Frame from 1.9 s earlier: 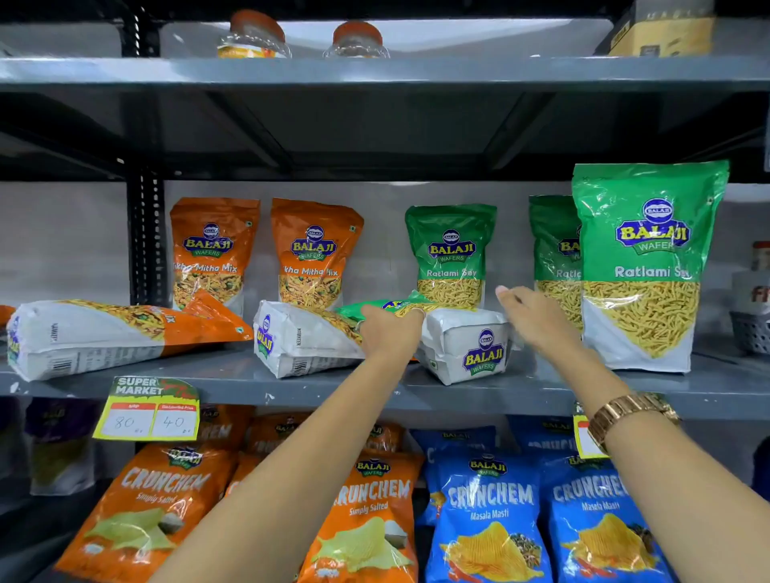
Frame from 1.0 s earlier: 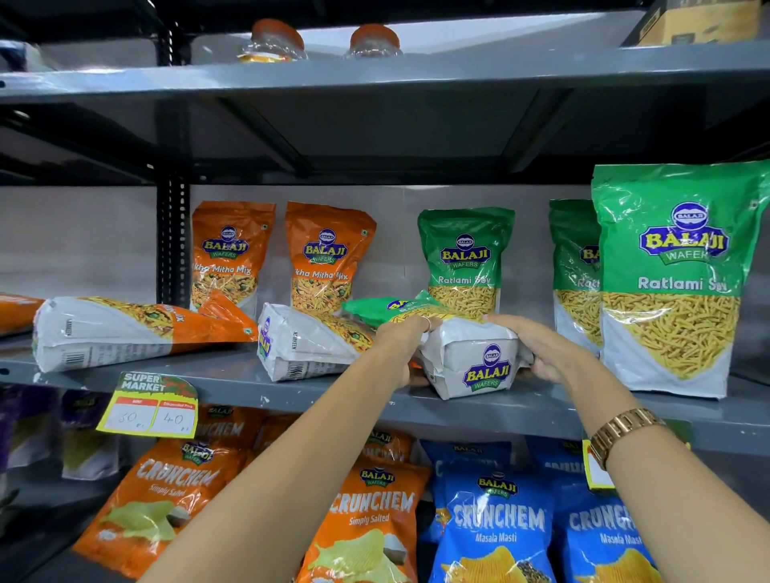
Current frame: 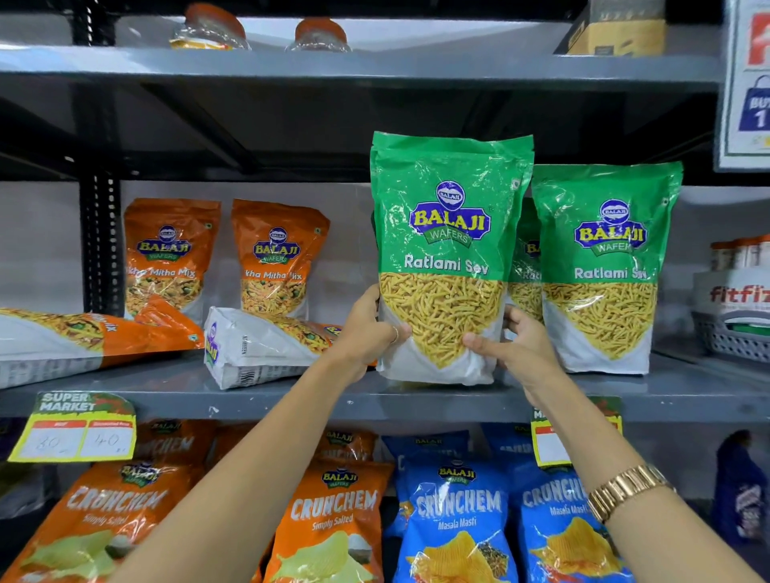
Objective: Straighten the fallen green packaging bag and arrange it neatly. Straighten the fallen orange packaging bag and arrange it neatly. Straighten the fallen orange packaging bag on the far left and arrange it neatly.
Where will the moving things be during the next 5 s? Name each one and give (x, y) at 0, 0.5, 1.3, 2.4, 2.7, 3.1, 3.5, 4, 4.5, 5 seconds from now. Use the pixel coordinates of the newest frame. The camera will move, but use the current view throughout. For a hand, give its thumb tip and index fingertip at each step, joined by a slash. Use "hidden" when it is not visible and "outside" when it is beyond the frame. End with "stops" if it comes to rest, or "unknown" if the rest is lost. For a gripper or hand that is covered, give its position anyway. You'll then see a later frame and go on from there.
orange Tikha Mitha Mix bag: (277, 347) (277, 347) (284, 350) (264, 291) (248, 277) (255, 267) (271, 276) stops
left hand: (406, 329)/(407, 295) (416, 335)/(411, 300) (260, 309)/(242, 311) (192, 341)/(206, 326) (171, 369)/(199, 322) (206, 355)/(209, 317) (237, 346)/(243, 319) (151, 285)/(144, 272) (22, 302)/(1, 330) (10, 313)/(4, 332)
right hand: (461, 337)/(481, 312) (461, 336)/(472, 313) (322, 338)/(341, 344) (260, 331)/(283, 293) (262, 341)/(274, 293) (280, 328)/(288, 287) (296, 323)/(300, 293) (235, 308)/(223, 300) (52, 335)/(75, 352) (35, 338)/(67, 342)

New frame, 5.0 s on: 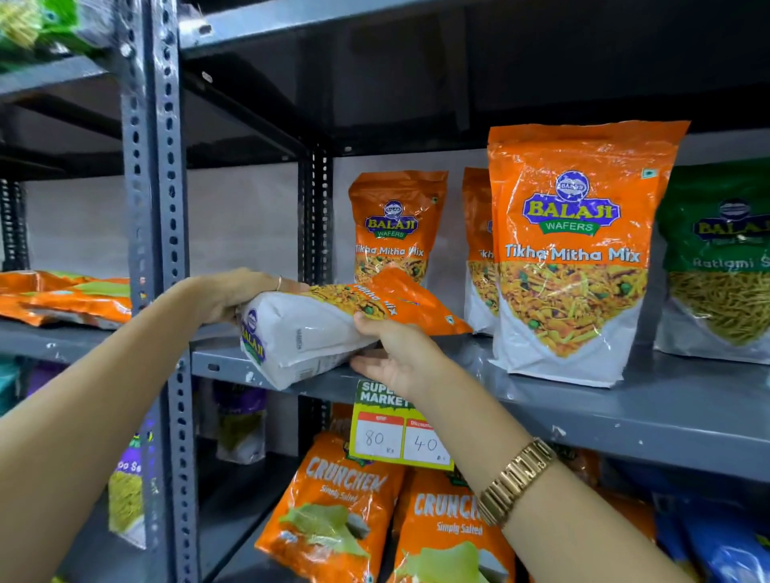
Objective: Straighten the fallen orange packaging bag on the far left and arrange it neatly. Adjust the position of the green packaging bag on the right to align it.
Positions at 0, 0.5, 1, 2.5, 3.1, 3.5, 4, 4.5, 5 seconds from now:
orange Tikha Mitha Mix bag: (575, 255) (575, 255) (575, 255) (575, 255) (575, 255) (575, 255) (575, 255) (575, 255) (554, 255)
orange Tikha Mitha Mix bag: (343, 323) (338, 274) (348, 209) (361, 246) (357, 243) stops
left hand: (306, 290)/(294, 308) (275, 315)/(273, 310) (287, 267)/(284, 258) (298, 210)/(306, 228) (318, 225)/(333, 248) (308, 255)/(328, 271) (294, 260)/(296, 272) (456, 292)/(459, 297) (508, 314)/(497, 329)
right hand: (346, 319)/(356, 324) (347, 330)/(356, 304) (365, 279)/(377, 246) (353, 338)/(382, 288) (351, 335)/(369, 298) (348, 331)/(368, 303) (415, 283)/(425, 271) (603, 282)/(633, 254) (570, 314)/(591, 318)

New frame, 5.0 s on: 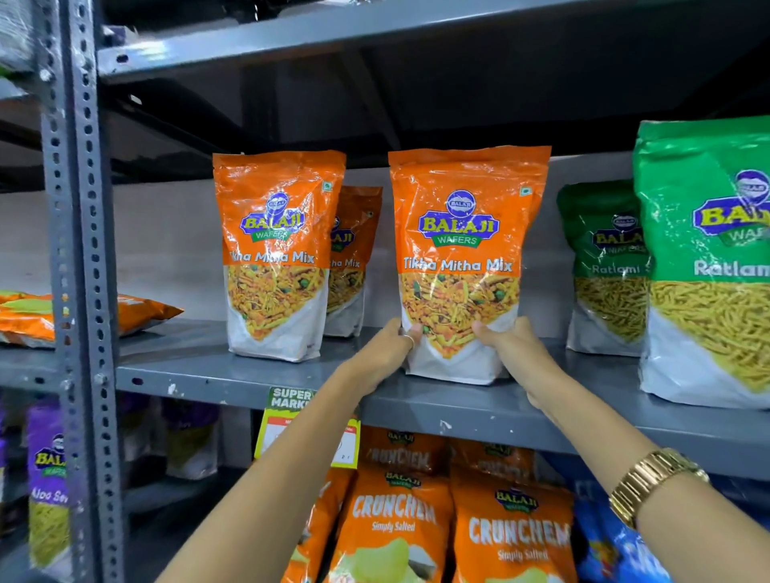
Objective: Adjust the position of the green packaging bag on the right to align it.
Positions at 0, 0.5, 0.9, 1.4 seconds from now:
orange Tikha Mitha Mix bag: (462, 266) (447, 265) stops
left hand: (420, 321)/(416, 335) (405, 322)/(396, 327) (438, 327)/(438, 311) (655, 348)/(609, 330)
right hand: (472, 319)/(498, 322) (468, 326)/(500, 307) (628, 312)/(642, 293) outside

